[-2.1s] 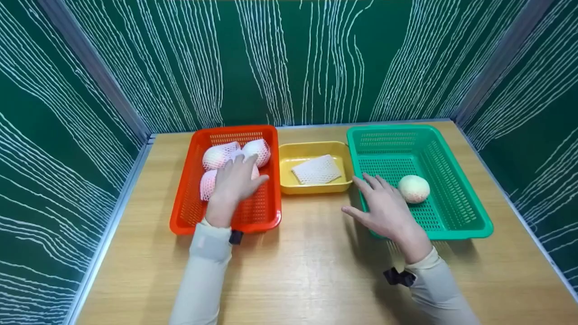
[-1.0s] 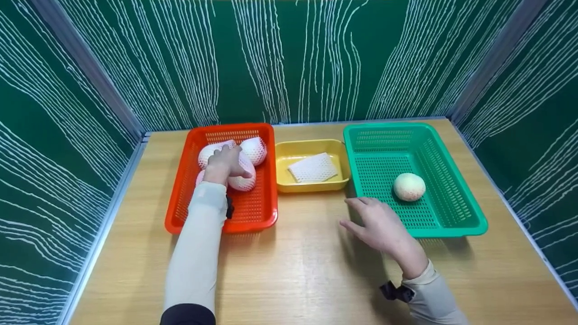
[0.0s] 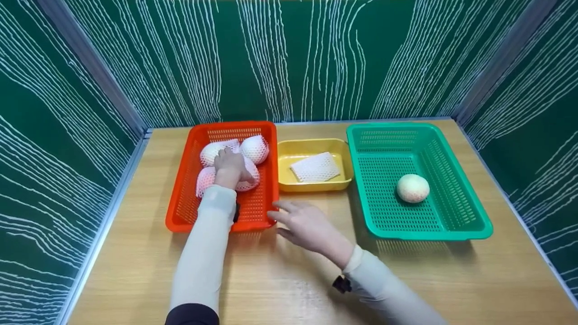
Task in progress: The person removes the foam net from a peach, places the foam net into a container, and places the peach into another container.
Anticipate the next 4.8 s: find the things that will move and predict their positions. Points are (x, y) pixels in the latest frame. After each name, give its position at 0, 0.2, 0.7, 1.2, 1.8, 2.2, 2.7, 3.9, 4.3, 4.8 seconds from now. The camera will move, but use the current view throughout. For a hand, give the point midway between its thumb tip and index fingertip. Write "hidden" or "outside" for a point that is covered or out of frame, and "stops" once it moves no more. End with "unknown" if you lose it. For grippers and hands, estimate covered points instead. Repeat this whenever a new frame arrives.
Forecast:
pink-red peach: (246, 177) (245, 176) (247, 176) (242, 174) (241, 168) (245, 181) (276, 205) (319, 234) (321, 230) (320, 234)
white foam net sleeve: (247, 176) (246, 175) (247, 175) (243, 173) (243, 168) (247, 182) (279, 209) (321, 235) stops
left hand: (258, 171) (260, 173) (258, 173) (257, 167) (258, 156) (262, 169) (292, 200) (336, 228) stops
right hand: (283, 221) (279, 221) (277, 220) (276, 220) (277, 222) (296, 229) (328, 244) (355, 246) (353, 247) (362, 249)

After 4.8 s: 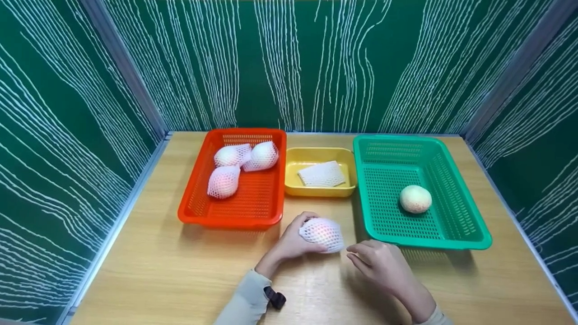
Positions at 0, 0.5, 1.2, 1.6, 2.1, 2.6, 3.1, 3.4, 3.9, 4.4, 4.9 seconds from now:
pink-red peach: (320, 235) (320, 236) (317, 242) (316, 243) (315, 242) (310, 244) (310, 244) (311, 243) (311, 245) (314, 245) (317, 242)
white foam net sleeve: (322, 235) (320, 236) (320, 242) (318, 243) (316, 243) (311, 244) (311, 244) (311, 244) (313, 245) (317, 246) (321, 243)
left hand: (334, 230) (326, 228) (331, 237) (332, 243) (327, 239) (298, 245) (307, 240) (314, 238) (321, 241) (328, 243) (331, 239)

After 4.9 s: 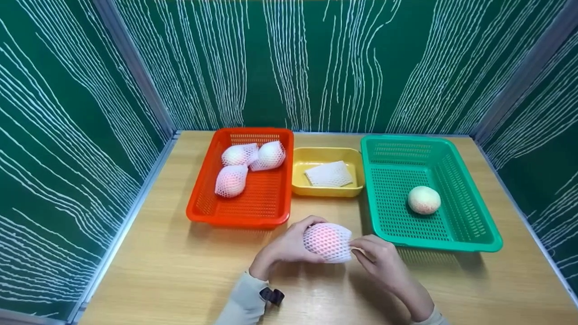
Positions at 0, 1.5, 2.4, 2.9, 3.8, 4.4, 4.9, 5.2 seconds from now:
pink-red peach: (324, 242) (331, 228) (343, 230) (349, 235) (382, 221) (397, 170) (389, 159) (384, 163)
white foam net sleeve: (328, 243) (337, 232) (338, 232) (337, 230) (336, 233) (338, 241) (340, 246) (339, 248)
left hand: (338, 239) (349, 228) (345, 228) (341, 228) (341, 231) (342, 238) (344, 241) (342, 242)
right hand: (361, 246) (349, 237) (354, 237) (361, 238) (390, 224) (408, 171) (397, 159) (393, 161)

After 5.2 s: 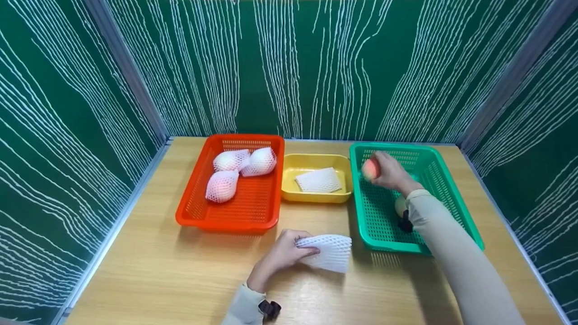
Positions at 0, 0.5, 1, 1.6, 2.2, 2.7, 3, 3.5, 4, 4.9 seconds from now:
white foam net sleeve: (326, 252) (327, 250) (329, 249) (326, 244) (327, 245) (324, 228) (318, 210) (313, 180) (316, 166) (315, 171)
left hand: (330, 247) (332, 245) (333, 241) (325, 234) (327, 235) (322, 229) (322, 216) (320, 186) (325, 169) (326, 173)
right hand: (381, 168) (378, 168) (378, 170) (379, 173) (377, 169) (381, 165) (374, 174) (363, 201) (355, 213) (350, 220)

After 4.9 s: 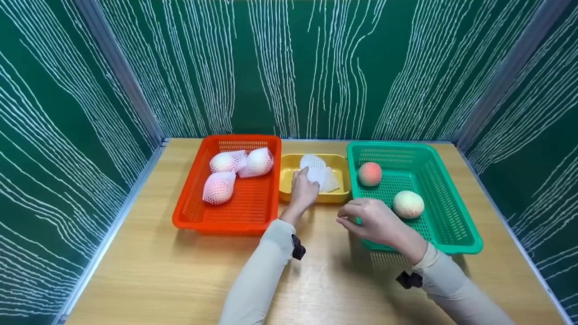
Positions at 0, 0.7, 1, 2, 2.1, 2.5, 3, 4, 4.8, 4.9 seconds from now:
left hand: (324, 173) (330, 184) (333, 188) (335, 193) (334, 199) (316, 205) (298, 224) (275, 225) (243, 161) (241, 157)
right hand: (348, 219) (346, 221) (346, 222) (349, 225) (350, 226) (349, 229) (337, 235) (279, 223) stops

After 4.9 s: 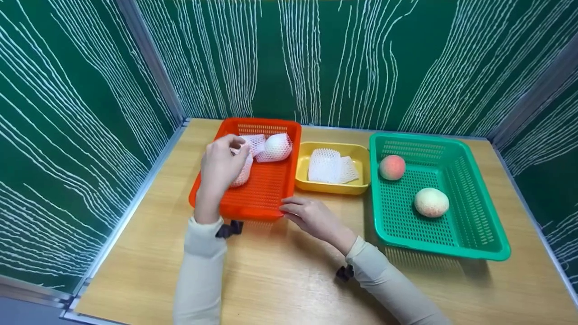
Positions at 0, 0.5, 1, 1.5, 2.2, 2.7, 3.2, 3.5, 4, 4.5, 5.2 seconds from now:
peach wrapped in white foam net: (238, 172) (238, 172) (238, 172) (238, 172) hidden hidden hidden (245, 158) (257, 156) (271, 169) (313, 205)
right hand: (293, 211) (293, 211) (293, 211) (293, 211) (291, 213) (292, 213) (292, 213) (297, 215) (325, 229) (344, 235) (361, 242)

